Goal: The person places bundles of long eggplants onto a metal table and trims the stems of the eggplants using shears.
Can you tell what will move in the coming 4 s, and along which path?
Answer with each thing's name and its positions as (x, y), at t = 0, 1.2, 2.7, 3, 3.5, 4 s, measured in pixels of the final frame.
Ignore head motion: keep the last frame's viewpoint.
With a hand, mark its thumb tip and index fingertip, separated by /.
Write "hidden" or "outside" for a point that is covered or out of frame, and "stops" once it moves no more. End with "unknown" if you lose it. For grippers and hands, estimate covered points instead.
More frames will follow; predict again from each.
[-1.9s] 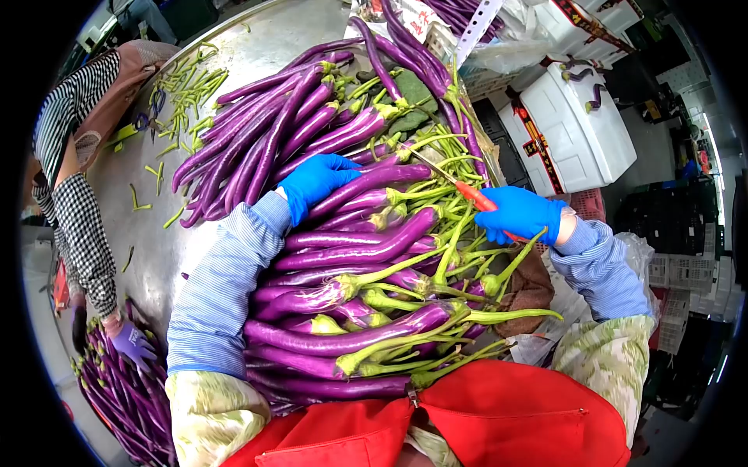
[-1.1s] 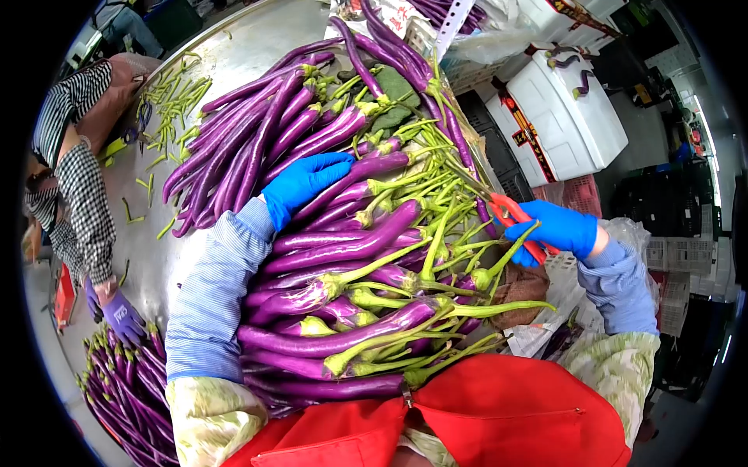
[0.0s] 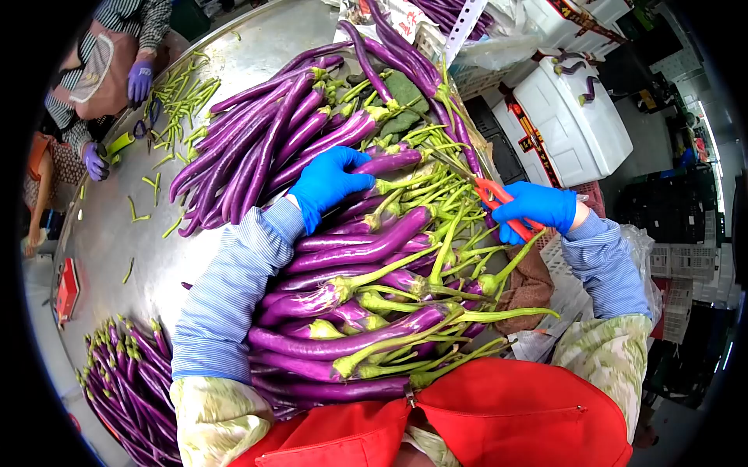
red-handled shears: (482, 187) (492, 180) (462, 211) (476, 219) (480, 184) (475, 198)
slender curved purple eggplant: (356, 174) hidden (346, 182) (334, 192) (319, 179) (319, 179)
left hand: (370, 183)/(367, 164) (359, 176)/(350, 167) (386, 181)/(373, 167) (362, 209)/(360, 177) (374, 212)/(358, 209) (389, 200)/(371, 197)
right hand: (495, 216)/(495, 219) (498, 206)/(486, 193) (468, 244)/(463, 241) (503, 253)/(488, 250) (510, 220)/(498, 215) (502, 230)/(493, 219)

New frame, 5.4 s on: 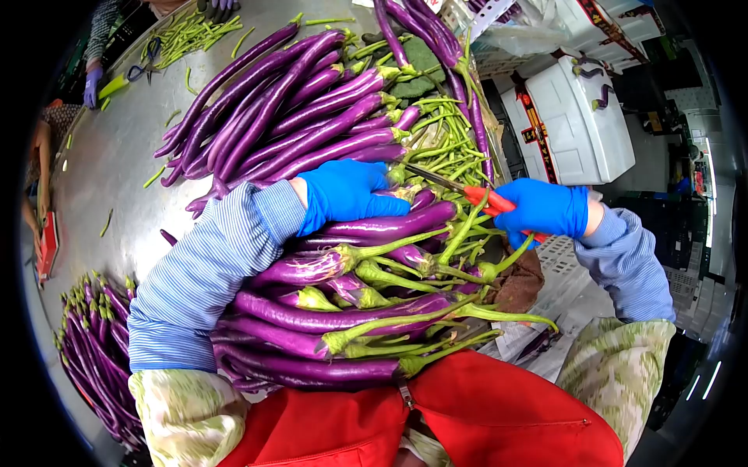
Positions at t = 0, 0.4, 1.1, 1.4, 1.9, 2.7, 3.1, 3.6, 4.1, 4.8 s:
red-handled shears: (470, 193) (467, 208) (469, 214) (482, 207) (476, 190) (470, 190) (469, 179) (510, 190) (487, 224) (470, 205)
left hand: (406, 211)/(388, 194) (385, 172)/(381, 171) (393, 195)/(387, 178) (397, 188)/(389, 184) (385, 175)/(392, 162) (387, 180)/(390, 164) (386, 187)/(391, 169) (348, 214)/(334, 195) (363, 218)/(356, 207) (371, 212)/(361, 188)
right hand: (498, 225)/(498, 226) (486, 242)/(486, 241) (486, 247)/(475, 239) (495, 244)/(481, 233) (485, 220)/(489, 232) (480, 226)/(481, 236) (474, 211)/(468, 214) (512, 233)/(495, 222) (499, 261)/(486, 255) (482, 238)/(482, 250)

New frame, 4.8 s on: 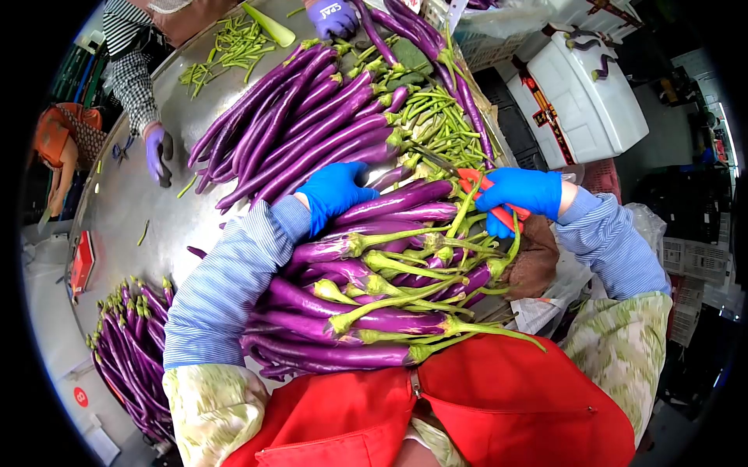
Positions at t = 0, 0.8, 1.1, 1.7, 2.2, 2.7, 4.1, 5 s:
red-handled shears: (463, 176) (486, 187) (473, 185) (494, 165) (503, 197) (501, 199) (518, 202) (495, 196)
thick wavy purple eggplant: (383, 204) (383, 204) (383, 204) (388, 197) (376, 178) (381, 178) (323, 161) (313, 162)
left hand: (375, 194)/(367, 176) (377, 196)/(371, 177) (377, 196)/(370, 178) (406, 189)/(397, 172) (380, 166)/(370, 152) (388, 173)/(375, 153) (333, 183)/(329, 138) (391, 211)/(386, 186)
right hand: (478, 205)/(482, 219) (502, 218)/(502, 221) (491, 216)/(492, 217) (507, 203)/(494, 198) (519, 236)/(498, 230) (514, 236)/(502, 238) (525, 239)/(519, 244) (511, 228)/(500, 223)

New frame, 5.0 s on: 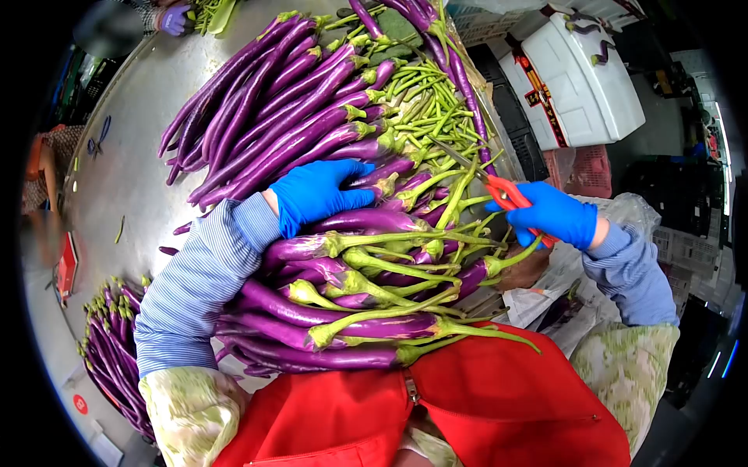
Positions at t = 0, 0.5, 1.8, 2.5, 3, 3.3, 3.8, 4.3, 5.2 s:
red-handled shears: (491, 183) (489, 180) (472, 179) (515, 190) (534, 222) (535, 226) (553, 180) (495, 235) (523, 220)
left hand: (374, 200)/(368, 170) (366, 179)/(357, 182) (363, 175)/(356, 181) (347, 208)/(348, 192) (413, 200)/(406, 183) (405, 229)/(391, 204) (412, 232)/(401, 227) (386, 214)/(373, 211) (397, 221)/(388, 205)
right hand: (509, 221)/(495, 213) (518, 215)/(523, 218) (491, 214)/(479, 208) (532, 242)/(509, 210) (554, 267)/(543, 264) (557, 268)/(548, 271) (566, 221)/(566, 226) (504, 272)/(507, 268) (534, 251)/(533, 257)

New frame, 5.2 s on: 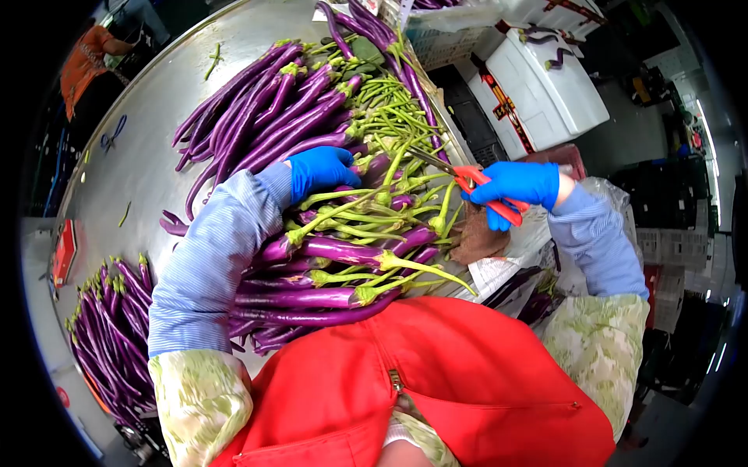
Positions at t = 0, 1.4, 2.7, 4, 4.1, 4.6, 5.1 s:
red-handled shears: (459, 174) (437, 169) (474, 172) (394, 174) (414, 160) (467, 211) (488, 204)
purple eggplant with pale scarred neck: (279, 224) (279, 224) (279, 224) (279, 224) (279, 224) (263, 232) (303, 224)
long purple eggplant with scuffed neck: (333, 249) (333, 249) (333, 249) (333, 249) (333, 249) (326, 253) (310, 215)
left hand: (358, 185)/(353, 177) (359, 182)/(360, 179) (323, 173)/(330, 162) (315, 156)/(302, 144) (302, 146)/(291, 127) (276, 262)/(282, 220) (342, 241)/(355, 213)
right hand: (472, 198)/(477, 208) (446, 195)/(450, 200) (477, 194)/(469, 198) (402, 204)/(409, 214) (422, 194)/(420, 201) (473, 249)/(451, 234) (489, 245)/(466, 221)

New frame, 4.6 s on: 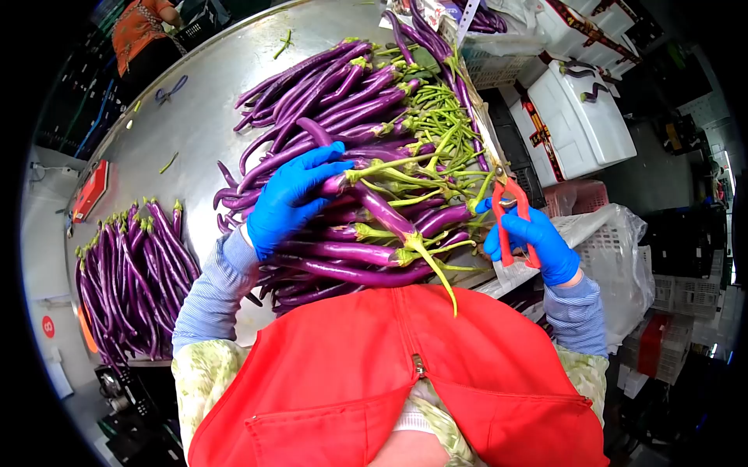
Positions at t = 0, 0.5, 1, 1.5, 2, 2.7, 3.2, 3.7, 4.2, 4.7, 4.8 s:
red-handled shears: (503, 187) (520, 185) (500, 151) (495, 171) (483, 163) (484, 140) (502, 139) (518, 169) (513, 173) (492, 161) (486, 157)
purple eggplant with pale scarred neck: (316, 190) (358, 185) (396, 115) (388, 118) (387, 121) (395, 131) (382, 108) (383, 122) (359, 123) hidden hidden
long purple eggplant with scuffed neck: (376, 208) (372, 169) (407, 95) (393, 91) (396, 95) (404, 105) (385, 82) (344, 89) stops
smooth arched purple eggplant: hidden hidden hidden hidden hidden (374, 150) (374, 150) (374, 150) (375, 154) (378, 111) (380, 111)
left hand: (332, 203)/(350, 164) (398, 192)/(413, 170) (437, 111)/(437, 106) (422, 107)/(425, 101) (423, 110)/(425, 105) (430, 120)/(435, 113) (410, 94)/(409, 87) (376, 139)/(380, 118) (381, 164)/(393, 148) (402, 115)/(398, 115) (401, 116)/(397, 113)
right hand: (506, 216)/(487, 209) (520, 217)/(500, 201) (496, 179)/(492, 176) (499, 202)/(498, 202) (489, 192)/(489, 186) (486, 167)/(480, 180) (504, 166)/(495, 181) (518, 197)/(500, 187) (513, 204)/(497, 206) (492, 193)/(485, 198) (487, 184)/(478, 188)

